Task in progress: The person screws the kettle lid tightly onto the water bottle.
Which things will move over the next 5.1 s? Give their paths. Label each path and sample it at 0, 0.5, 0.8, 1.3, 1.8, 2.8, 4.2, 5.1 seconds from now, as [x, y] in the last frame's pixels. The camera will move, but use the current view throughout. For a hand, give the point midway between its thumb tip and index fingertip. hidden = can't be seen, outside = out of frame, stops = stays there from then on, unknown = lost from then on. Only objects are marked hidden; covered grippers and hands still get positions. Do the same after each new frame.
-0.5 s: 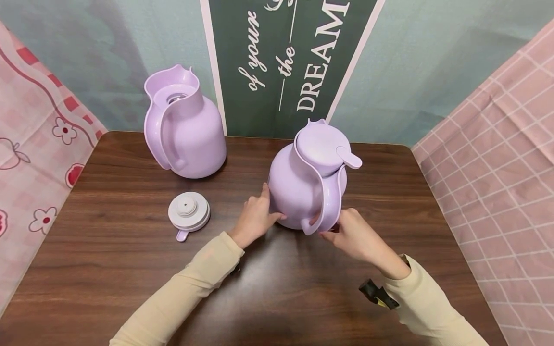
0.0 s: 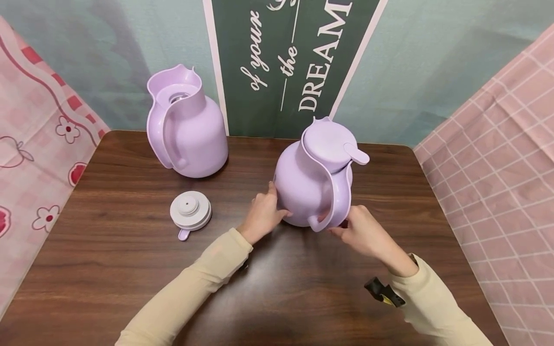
purple thermos kettle with lid: [315, 177] [324, 169] [329, 163] [338, 153] [342, 145] [344, 138] stops
left hand: [286, 196] [296, 187] [302, 180] [311, 169] [315, 160] [317, 152] [308, 168] unknown
right hand: [335, 226] [344, 215] [350, 209] [359, 193] [359, 180] [362, 172] [361, 174] [347, 203]

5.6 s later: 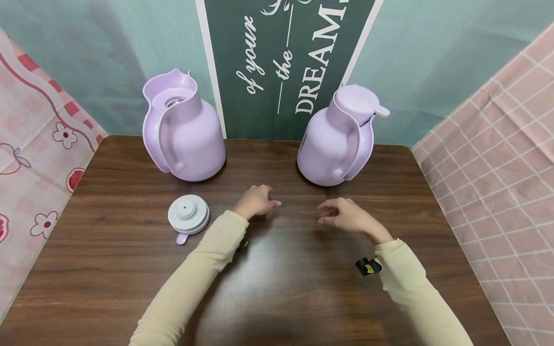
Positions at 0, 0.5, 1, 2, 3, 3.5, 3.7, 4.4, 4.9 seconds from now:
left hand: [280, 197] [265, 196] [230, 181] [166, 171] [165, 154] [171, 158] [175, 159] [186, 165] [188, 164]
right hand: [325, 217] [308, 227] [299, 237] [292, 245] [298, 243] [299, 242] stops

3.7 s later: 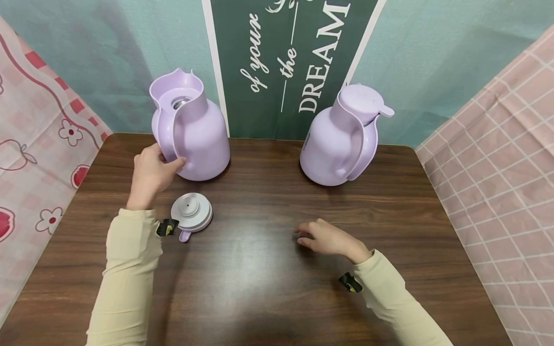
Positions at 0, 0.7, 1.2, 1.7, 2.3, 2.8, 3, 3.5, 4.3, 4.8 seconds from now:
purple thermos kettle without lid: [190, 130] [192, 131] [193, 132] [198, 133] [207, 135] [215, 138] [219, 140] [231, 146] [247, 155] [253, 159]
left hand: [180, 155] [190, 161] [192, 160] [199, 162] [207, 166] [217, 171] [221, 174] [234, 184] [248, 199] [254, 205]
right hand: [302, 239] [303, 240] [304, 236] [304, 226] [303, 223] [301, 223] [301, 223] [299, 223] [298, 207] [294, 199]

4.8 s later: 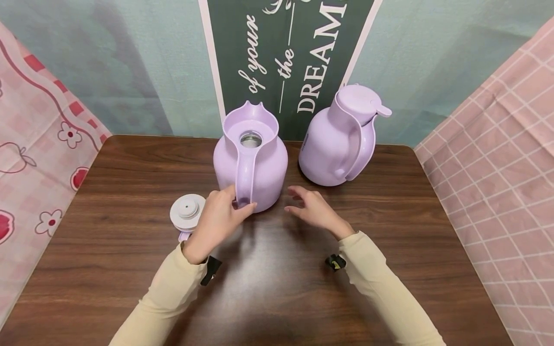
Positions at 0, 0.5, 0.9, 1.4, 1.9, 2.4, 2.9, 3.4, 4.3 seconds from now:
purple thermos kettle without lid: [251, 160] [260, 165] [266, 169] [271, 172] [271, 172] [271, 172] [270, 172] [271, 172] [280, 180]
left hand: [252, 206] [263, 213] [269, 219] [274, 222] [269, 228] [262, 229] [259, 229] [257, 230] [268, 241]
right hand: [292, 199] [295, 194] [298, 195] [301, 197] [300, 198] [300, 197] [301, 198] [302, 200] [312, 206]

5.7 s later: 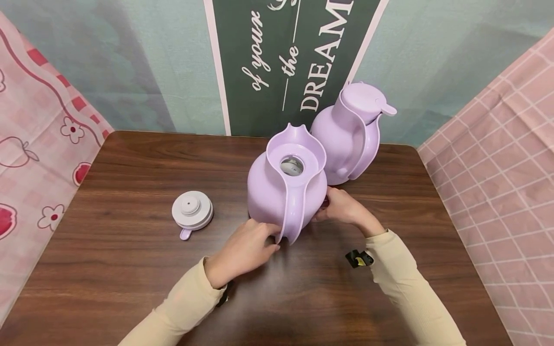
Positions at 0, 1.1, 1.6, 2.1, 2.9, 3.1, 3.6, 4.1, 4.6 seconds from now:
left hand: [283, 244] [218, 221] [210, 218] [197, 214] [196, 204] [200, 203] [206, 205] stops
right hand: [321, 213] [319, 236] [303, 243] [290, 242] stops

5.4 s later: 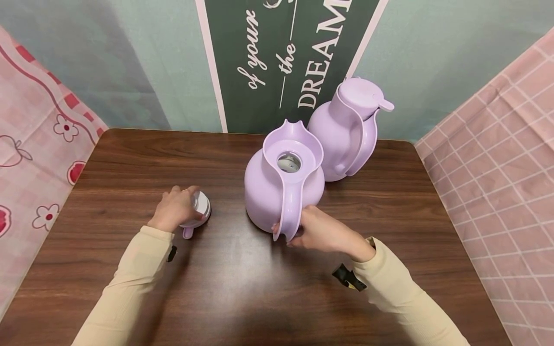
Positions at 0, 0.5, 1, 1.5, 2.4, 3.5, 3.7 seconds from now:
white and purple kettle lid: [193, 210] [193, 209] [193, 207] [195, 197] [195, 164] [242, 123] hidden
left hand: [203, 206] [204, 204] [200, 201] [198, 191] [197, 155] [253, 109] unknown

